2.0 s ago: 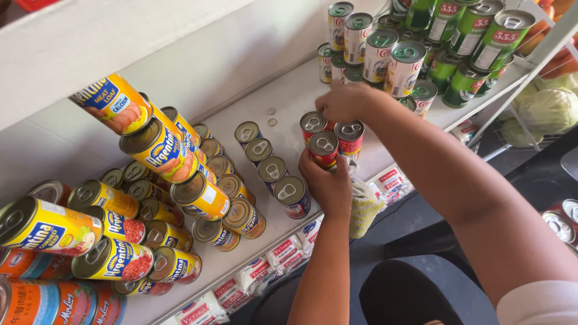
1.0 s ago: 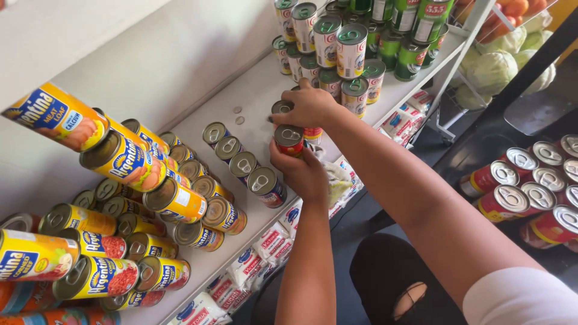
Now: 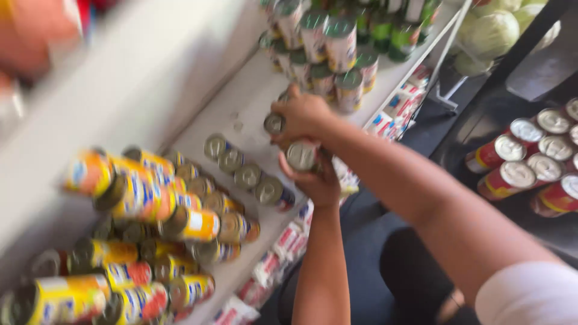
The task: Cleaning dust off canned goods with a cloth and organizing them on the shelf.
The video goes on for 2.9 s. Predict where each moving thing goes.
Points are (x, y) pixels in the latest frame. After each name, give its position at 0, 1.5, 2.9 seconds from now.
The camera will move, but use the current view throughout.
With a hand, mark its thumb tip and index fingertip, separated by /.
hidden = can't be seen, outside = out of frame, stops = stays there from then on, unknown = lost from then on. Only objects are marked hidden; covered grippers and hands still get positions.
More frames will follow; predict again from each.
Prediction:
grey and yellow cleaning cloth: hidden (569, 210) (507, 162)
red and yellow can: (303, 156) (515, 185) (526, 200)
bunch of red and yellow cans: (284, 119) outside outside
left hand: (322, 156)/(279, 159) (552, 183)/(518, 163) (487, 147)/(448, 146)
right hand: (277, 147)/(276, 110) outside (542, 174)/(522, 140)

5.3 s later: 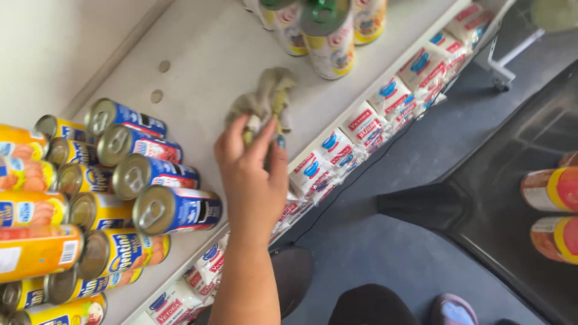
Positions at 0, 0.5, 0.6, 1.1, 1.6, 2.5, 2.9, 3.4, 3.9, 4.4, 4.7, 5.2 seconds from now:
grey and yellow cleaning cloth: (266, 101) (340, 145) (404, 200) outside outside (329, 294) (401, 265) (370, 320) (379, 312) (351, 273) (381, 253) (395, 295)
red and yellow can: (556, 238) (556, 238) (556, 238) (556, 238) hidden hidden (344, 217) (334, 226) (355, 241) (341, 250) (330, 257) (303, 291)
left hand: (278, 149)/(271, 122) (334, 181)/(328, 180) (384, 228)/(381, 228) outside outside (369, 261)/(335, 229) (380, 256)/(335, 219) (329, 293)/(334, 222) (324, 272)/(337, 227) (336, 264)/(350, 222) (317, 323)/(313, 238) outside/(271, 272)

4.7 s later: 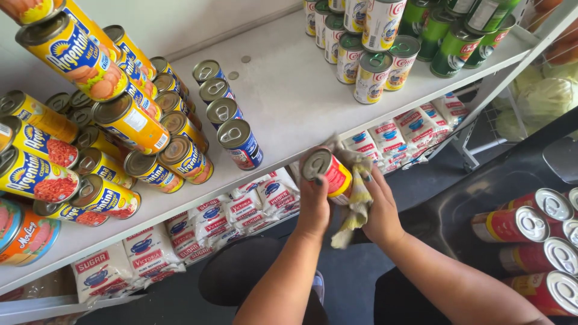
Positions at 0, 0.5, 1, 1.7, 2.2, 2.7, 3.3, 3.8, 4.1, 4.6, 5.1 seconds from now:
grey and yellow cleaning cloth: (356, 194) (358, 215) (356, 221) (339, 163) (288, 112) (308, 120) (548, 206) (504, 217) (476, 201) (417, 157) (393, 171)
red and yellow can: (329, 174) (312, 175) (331, 200) (301, 84) (252, 54) stops
red and yellow can: (510, 225) (510, 225) (510, 225) (510, 225) (510, 225) (510, 225) (510, 225) (465, 209) (437, 199) (400, 182) (379, 188)
left hand: (323, 177)/(326, 152) (321, 185)/(305, 150) (320, 173)/(339, 166) (299, 133)/(307, 125) (261, 98)/(252, 92) (281, 99)/(279, 92) (459, 227)/(469, 195) (477, 228)/(478, 190) (434, 212)/(449, 180) (401, 179)/(390, 157) (366, 160)/(376, 154)
right hand: (368, 183)/(360, 166) (353, 192)/(346, 178) (345, 189)/(345, 147) (297, 101)/(288, 50) (250, 56)/(247, 26) (286, 85)/(281, 55) (543, 224)/(560, 196) (501, 234)/(492, 212) (465, 216)/(459, 195) (421, 186)/(422, 158) (408, 185)/(410, 158)

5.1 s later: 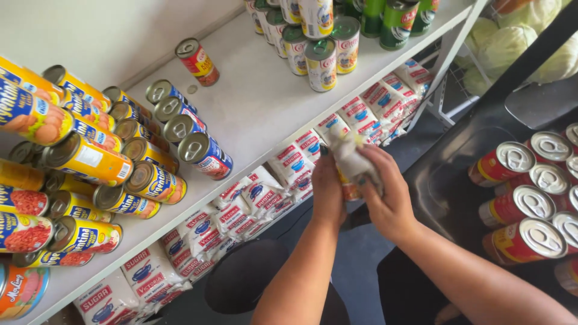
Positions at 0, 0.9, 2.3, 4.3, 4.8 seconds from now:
grey and yellow cleaning cloth: (354, 161) (357, 162) (366, 186) hidden hidden
red and yellow can: (348, 179) (327, 165) (338, 176) (217, 77) (216, 77)
left hand: (329, 153)/(340, 145) (296, 160)/(333, 151) (296, 155)/(336, 146) unknown
right hand: (371, 172)/(368, 144) (365, 183)/(368, 167) (373, 169)/(359, 157) (214, 83)/(204, 46) (205, 83)/(202, 35)

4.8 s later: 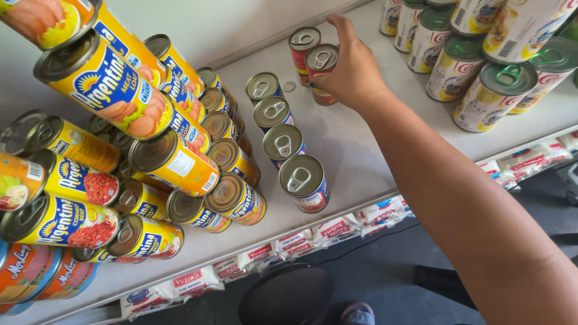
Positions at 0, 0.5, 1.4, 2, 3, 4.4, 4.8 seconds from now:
grey and yellow cleaning cloth: hidden hidden outside outside (513, 304) outside outside
red and yellow can: outside outside outside outside (459, 306) (400, 302) (387, 282)
right hand: (314, 82)/(331, 19) (318, 101)/(321, 34) (364, 77)/(373, 32) outside (493, 320)/(478, 315) outside/(418, 320) outside/(492, 289)

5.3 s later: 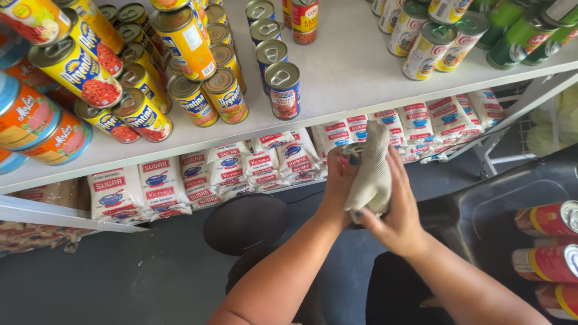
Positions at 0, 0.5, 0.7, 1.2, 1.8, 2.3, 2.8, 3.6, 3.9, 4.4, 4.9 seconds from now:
grey and yellow cleaning cloth: (372, 176) (379, 162) (375, 174) (382, 145) (367, 92) (372, 138) (360, 117) outside outside (454, 194) (400, 162)
red and yellow can: (352, 167) (348, 165) (337, 156) (361, 169) (362, 136) (335, 37) (320, 46) (311, 32) stops
left hand: (349, 156)/(368, 154) (337, 149)/(351, 139) (304, 145)/(350, 134) (322, 146)/(359, 144) (335, 127)/(351, 101) (343, 108)/(336, 73) (325, 88)/(331, 64) (485, 246)/(491, 227) (495, 271)/(510, 250) (460, 236)/(452, 192) (383, 188)/(367, 162)
right hand: (363, 201)/(389, 153) (384, 182)/(379, 157) (374, 187)/(372, 172) (387, 197)/(398, 161) (370, 165)/(377, 98) (331, 53)/(354, 5) (323, 60)/(343, 7) outside (569, 283)/outside (442, 240)/(456, 201) (409, 192)/(402, 172)

